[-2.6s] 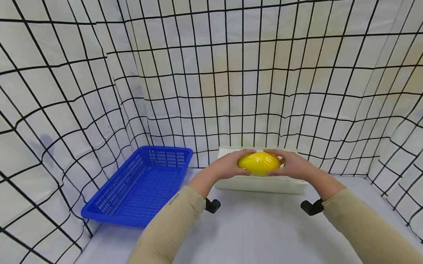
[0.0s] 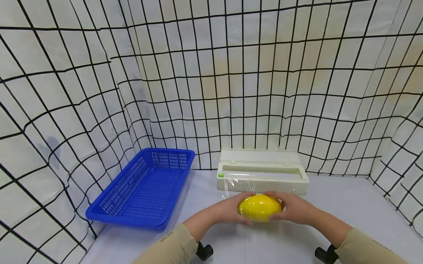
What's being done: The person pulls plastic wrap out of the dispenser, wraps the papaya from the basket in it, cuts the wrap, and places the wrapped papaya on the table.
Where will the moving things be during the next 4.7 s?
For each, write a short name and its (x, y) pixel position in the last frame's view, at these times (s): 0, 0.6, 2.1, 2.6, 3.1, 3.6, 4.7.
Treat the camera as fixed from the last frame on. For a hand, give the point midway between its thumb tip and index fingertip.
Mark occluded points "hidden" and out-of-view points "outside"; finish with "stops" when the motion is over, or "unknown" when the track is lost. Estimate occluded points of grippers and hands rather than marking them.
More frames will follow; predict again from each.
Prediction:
yellow papaya: (260, 208) (259, 207) (260, 204) (259, 204) (258, 203) (258, 202) (257, 199)
left hand: (247, 207) (243, 205) (248, 203) (247, 201) (246, 200) (246, 199) (245, 195)

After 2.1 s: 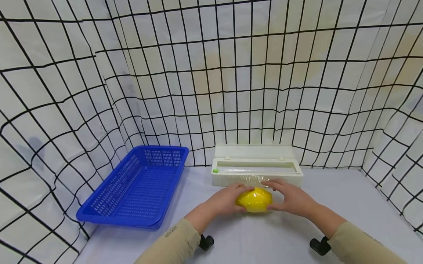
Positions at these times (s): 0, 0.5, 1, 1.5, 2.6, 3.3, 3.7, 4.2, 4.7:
yellow papaya: (254, 199) (254, 200) (253, 198) (252, 198) (251, 195) (252, 189) (253, 182) (254, 177) (254, 176)
clear plastic wrap sheet: (255, 189) (255, 189) (254, 189) (254, 188) (253, 187) (251, 187) (251, 180) (254, 176) (254, 175)
left hand: (242, 199) (242, 197) (241, 196) (240, 195) (240, 191) (237, 184) (232, 177) (239, 179) (239, 177)
right hand: (255, 195) (252, 200) (250, 197) (249, 198) (249, 195) (248, 188) (248, 182) (249, 176) (253, 173)

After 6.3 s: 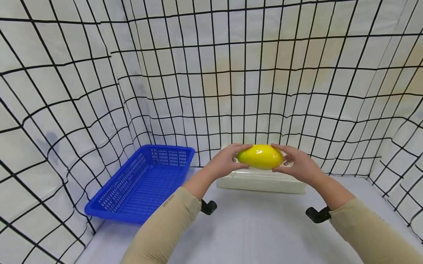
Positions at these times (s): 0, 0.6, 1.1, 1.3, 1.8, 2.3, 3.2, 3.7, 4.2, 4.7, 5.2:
yellow papaya: (261, 157) (262, 150) (262, 161) (263, 172) (260, 197) (258, 200) (256, 200) (253, 202) stops
clear plastic wrap sheet: (262, 162) (264, 156) (262, 165) (262, 175) (261, 191) (263, 190) (260, 192) (238, 185) stops
left hand: (243, 156) (245, 149) (244, 159) (245, 170) (244, 194) (242, 198) (237, 194) (216, 173) (215, 169) stops
right hand: (263, 158) (265, 151) (265, 161) (265, 172) (261, 197) (258, 200) (259, 197) (254, 191) (230, 171) (213, 171) (214, 173)

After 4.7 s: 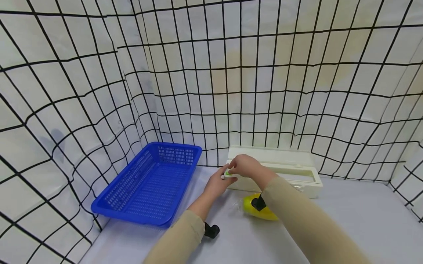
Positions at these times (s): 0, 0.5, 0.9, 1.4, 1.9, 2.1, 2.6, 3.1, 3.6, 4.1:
green slide cutter tab: (227, 173) (228, 174) (233, 174) (235, 174) (235, 175) (236, 175) (237, 175) (235, 175) (244, 175) (266, 176)
right hand: (220, 171) (222, 174) (226, 174) (229, 175) (230, 175) (230, 175) (230, 175) (230, 176) (239, 176) (259, 178)

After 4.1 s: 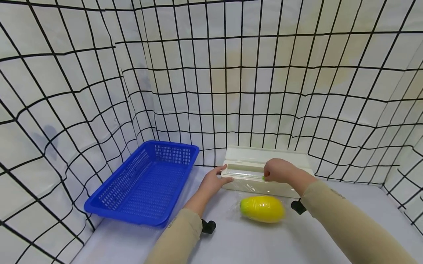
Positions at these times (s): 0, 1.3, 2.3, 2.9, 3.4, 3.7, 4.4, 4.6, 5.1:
yellow papaya: (263, 209) (263, 209) (263, 209) (263, 209) (263, 209) (263, 209) (264, 215) stops
clear plastic wrap sheet: (262, 200) (262, 200) (272, 203) (270, 203) (269, 204) (269, 208) (269, 216) stops
green slide cutter tab: (264, 177) (310, 183) (315, 185) stops
left hand: (222, 170) (222, 170) (224, 171) (226, 179) (225, 183) (226, 187) (226, 199) (225, 203) (224, 206)
right hand: (257, 179) (301, 186) (291, 185) (294, 189) (296, 195) (299, 198) (304, 215) (302, 220) (299, 223)

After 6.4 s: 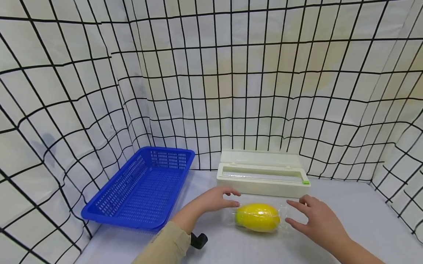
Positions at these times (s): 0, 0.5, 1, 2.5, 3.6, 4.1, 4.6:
yellow papaya: (258, 218) (258, 218) (256, 217) (249, 220) stops
clear plastic wrap sheet: (260, 218) (258, 218) (254, 218) (249, 223) (253, 221) stops
left hand: (232, 200) (237, 208) (236, 213) (229, 225) (229, 242) (235, 243) (240, 238)
right hand: (277, 212) (268, 219) (265, 209) (248, 201) (247, 252) (246, 249) (252, 242)

